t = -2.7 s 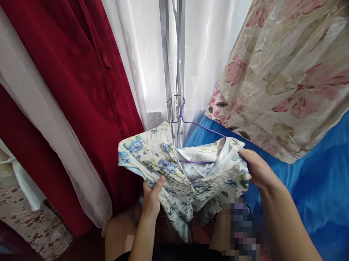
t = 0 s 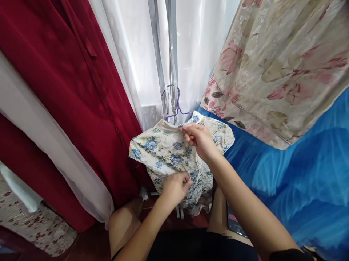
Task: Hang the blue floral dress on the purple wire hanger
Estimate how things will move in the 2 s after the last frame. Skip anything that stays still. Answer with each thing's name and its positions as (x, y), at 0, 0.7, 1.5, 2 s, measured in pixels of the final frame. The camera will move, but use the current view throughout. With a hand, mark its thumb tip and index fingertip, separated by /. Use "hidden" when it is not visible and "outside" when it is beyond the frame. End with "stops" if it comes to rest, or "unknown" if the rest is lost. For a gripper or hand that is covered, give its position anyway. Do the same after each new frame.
blue floral dress: (180, 161) (173, 155) (205, 174) (199, 199)
left hand: (190, 180)/(192, 181) (122, 130)/(124, 133) (185, 155)/(188, 156) (190, 212)/(191, 206)
right hand: (183, 126)/(181, 131) (185, 153)/(191, 161) (201, 164)/(195, 166) (196, 186)/(195, 188)

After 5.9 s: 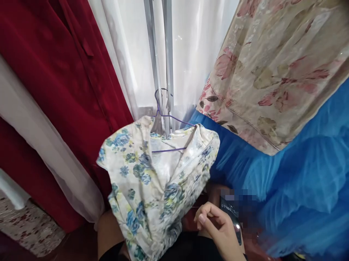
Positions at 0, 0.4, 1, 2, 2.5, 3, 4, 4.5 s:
blue floral dress: hidden (154, 173) (149, 168) (160, 165) (160, 159) (177, 157) (200, 202) (177, 169)
right hand: (199, 214)/(202, 226) (173, 186)/(174, 194) (161, 178)/(166, 188) (161, 131)/(162, 137) (159, 146)/(163, 152) (166, 175)/(169, 181) (209, 172)/(213, 176) (183, 129)/(180, 125)

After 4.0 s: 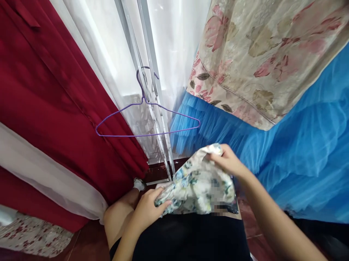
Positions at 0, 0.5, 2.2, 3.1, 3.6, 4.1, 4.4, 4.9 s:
blue floral dress: (199, 186) (172, 158) (162, 149) (152, 185) (161, 162) (164, 163) (162, 161) (159, 163)
purple wire hanger: (146, 116) (146, 116) (137, 104) (152, 146) (153, 119) (159, 120) stops
left hand: (169, 199)/(168, 193) (137, 170)/(135, 172) (117, 113)/(113, 121) (166, 152)/(169, 151) (159, 187)/(153, 179) (171, 195)/(166, 185) (169, 197)/(164, 185) (157, 198)/(146, 190)
right hand: (205, 156)/(210, 160) (173, 114)/(170, 111) (210, 93)/(198, 100) (211, 148)/(206, 153) (206, 113)/(203, 120) (177, 176)/(179, 183) (171, 171)/(181, 180) (174, 173)/(178, 185)

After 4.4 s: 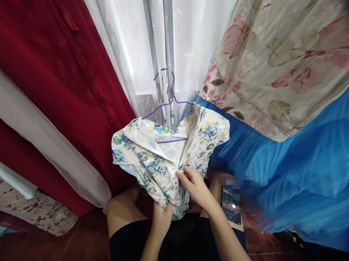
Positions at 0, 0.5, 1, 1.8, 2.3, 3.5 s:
blue floral dress: (169, 159) (166, 161) (184, 149) (174, 150) (181, 144) (190, 189)
purple wire hanger: (172, 120) (173, 118) (175, 112) stops
left hand: (172, 195)/(168, 183) (160, 194)/(151, 186) (180, 177)/(184, 172) (178, 120)/(180, 121) (128, 137)/(128, 140) (167, 188)/(164, 188)
right hand: (178, 170)/(186, 180) (181, 172)/(183, 184) (181, 161)/(178, 172) (180, 121)/(179, 132) (176, 145)/(177, 155) (195, 166)/(202, 170)

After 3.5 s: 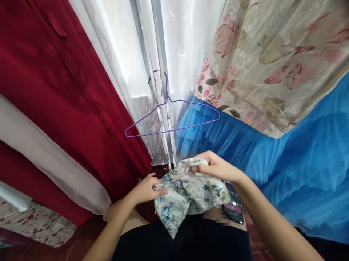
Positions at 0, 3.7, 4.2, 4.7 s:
blue floral dress: (190, 192) (152, 161) (156, 161) (163, 152)
purple wire hanger: (170, 115) (158, 121) (159, 121) (160, 115)
left hand: (167, 192)/(163, 193) (148, 177)/(155, 167) (150, 182)/(141, 177) (178, 183)/(176, 189)
right hand: (192, 169)/(200, 173) (182, 187)/(180, 184) (174, 178)/(171, 186) (170, 125)/(163, 131)

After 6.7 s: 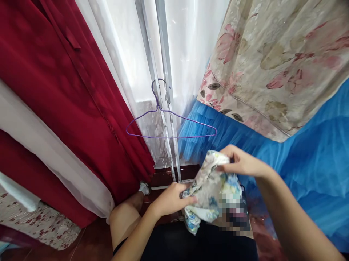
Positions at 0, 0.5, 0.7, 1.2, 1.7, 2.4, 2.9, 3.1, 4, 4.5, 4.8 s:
blue floral dress: (212, 190) (178, 164) (183, 159) (171, 152) (173, 160) (129, 218) (181, 168) (174, 167) (169, 167) (179, 155) (179, 157)
purple wire hanger: (165, 122) (165, 122) (165, 122) (165, 122) (158, 121) (111, 184) (180, 113) (167, 120) (169, 125) (173, 116) (173, 116)
left hand: (196, 196)/(193, 198) (164, 161)/(166, 158) (162, 189)/(161, 187) (121, 123)/(126, 123) (131, 118)/(134, 120) (147, 129)/(154, 137) (134, 157)/(151, 158) (137, 171)/(141, 166) (150, 191)/(137, 187) (187, 189)/(193, 192) (181, 191)/(185, 193)
right hand: (215, 172)/(220, 174) (178, 119)/(179, 117) (185, 119)/(188, 117) (183, 119)/(183, 118) (211, 120)/(208, 126) (178, 150)/(178, 158) unknown

